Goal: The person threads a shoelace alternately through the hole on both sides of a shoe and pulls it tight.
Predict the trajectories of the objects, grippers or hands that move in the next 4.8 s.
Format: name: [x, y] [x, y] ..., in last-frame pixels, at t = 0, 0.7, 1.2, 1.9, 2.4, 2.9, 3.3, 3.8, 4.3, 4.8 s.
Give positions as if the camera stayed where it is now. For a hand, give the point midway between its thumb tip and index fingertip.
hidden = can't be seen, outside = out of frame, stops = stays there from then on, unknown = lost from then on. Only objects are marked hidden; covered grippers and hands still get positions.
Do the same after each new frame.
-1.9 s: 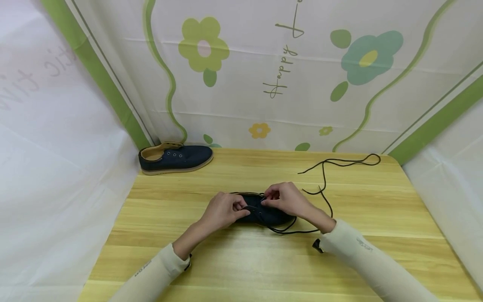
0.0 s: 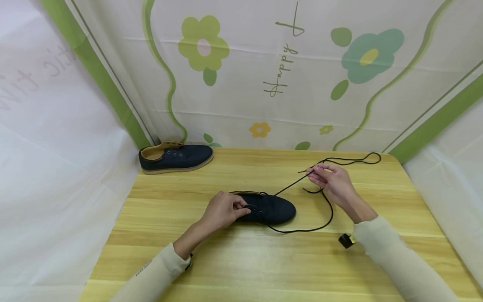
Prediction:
navy blue shoe: [259, 210] [258, 209] [259, 209] [258, 208] [258, 208] [259, 208] [258, 208] [241, 211] [258, 205] [258, 209]
black shoelace: [275, 195] [281, 197] [284, 197] [286, 197] [282, 196] [284, 195] [281, 196] [285, 228] [286, 228] [277, 227]
left hand: [249, 212] [249, 212] [249, 211] [249, 210] [248, 209] [250, 208] [247, 197] [246, 193] [248, 194] [251, 195]
right hand: [315, 169] [350, 165] [365, 166] [376, 169] [365, 161] [324, 159] [283, 180] [250, 208] [235, 241] [230, 251]

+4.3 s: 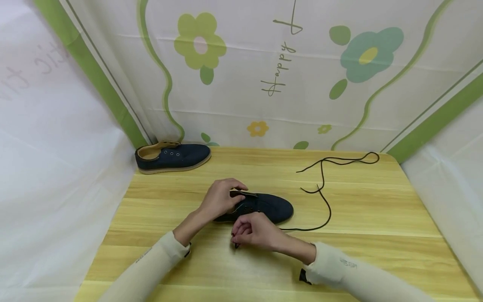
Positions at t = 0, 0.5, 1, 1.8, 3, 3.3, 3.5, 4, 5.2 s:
black shoelace: [284, 229] [275, 227] [275, 228] [249, 226] [274, 226] [275, 227] [275, 227] [274, 227] [268, 227]
right hand: [232, 241] [227, 251] [230, 251] [254, 231] [323, 189] [322, 195] [322, 195] [313, 185] [257, 192]

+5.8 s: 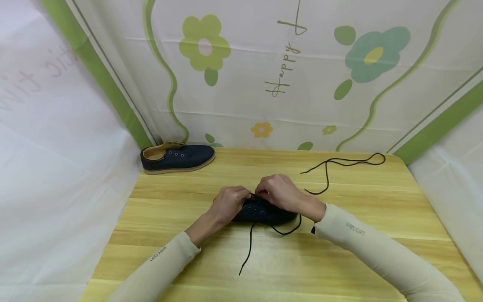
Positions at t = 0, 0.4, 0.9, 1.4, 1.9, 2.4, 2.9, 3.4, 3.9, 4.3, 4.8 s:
black shoelace: [272, 227] [272, 227] [273, 226] [252, 225] [250, 226] [249, 225] [249, 225] [257, 207] [262, 199] [264, 198] [265, 195]
right hand: [257, 196] [256, 196] [255, 194] [256, 191] [253, 195] [252, 195] [258, 195] [266, 196] [282, 197] [297, 198] [317, 188]

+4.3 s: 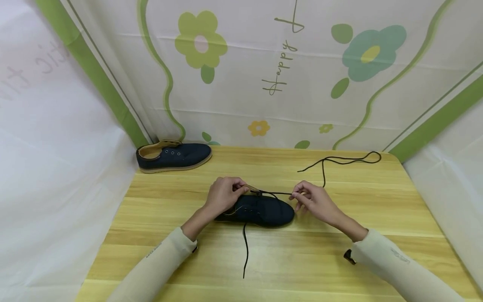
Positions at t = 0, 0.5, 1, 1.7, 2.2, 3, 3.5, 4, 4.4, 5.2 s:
black shoelace: [261, 196] [262, 193] [264, 193] [264, 192] [265, 192] [269, 196] [272, 197] [261, 197] [258, 196] [245, 226]
left hand: [248, 190] [248, 192] [248, 194] [248, 195] [247, 197] [246, 198] [245, 198] [239, 196] [241, 208] [241, 216]
right hand: [294, 196] [313, 186] [331, 175] [347, 172] [353, 171] [361, 182] [348, 169] [307, 166] [277, 179] [253, 201]

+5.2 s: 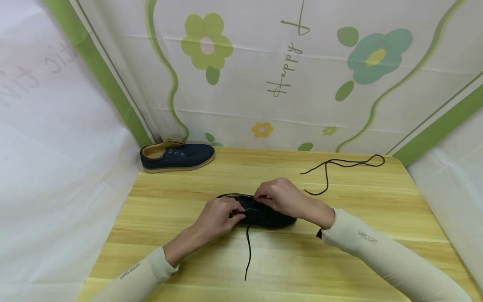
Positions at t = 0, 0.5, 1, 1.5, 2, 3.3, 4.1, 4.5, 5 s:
black shoelace: [248, 227] [249, 228] [249, 227] [249, 227] [249, 227] [256, 201] [261, 209] [264, 208] [291, 205]
right hand: [256, 202] [252, 207] [250, 212] [249, 211] [248, 215] [286, 200] [323, 201] [338, 199] [356, 201]

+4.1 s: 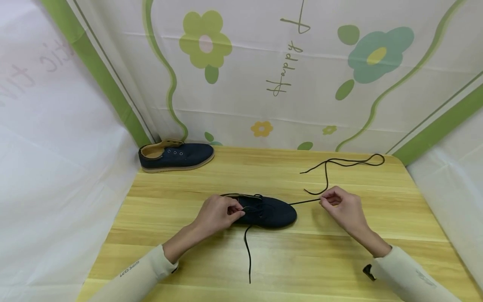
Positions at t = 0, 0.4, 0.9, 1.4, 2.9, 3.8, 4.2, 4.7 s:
black shoelace: [260, 209] [264, 208] [291, 205] [289, 202] [258, 212] [246, 207] [249, 214] [244, 226]
left hand: [243, 216] [243, 215] [243, 214] [243, 213] [242, 196] stops
right hand: [323, 200] [338, 199] [356, 200] [362, 194] [281, 186] [230, 233] [227, 241] [232, 255]

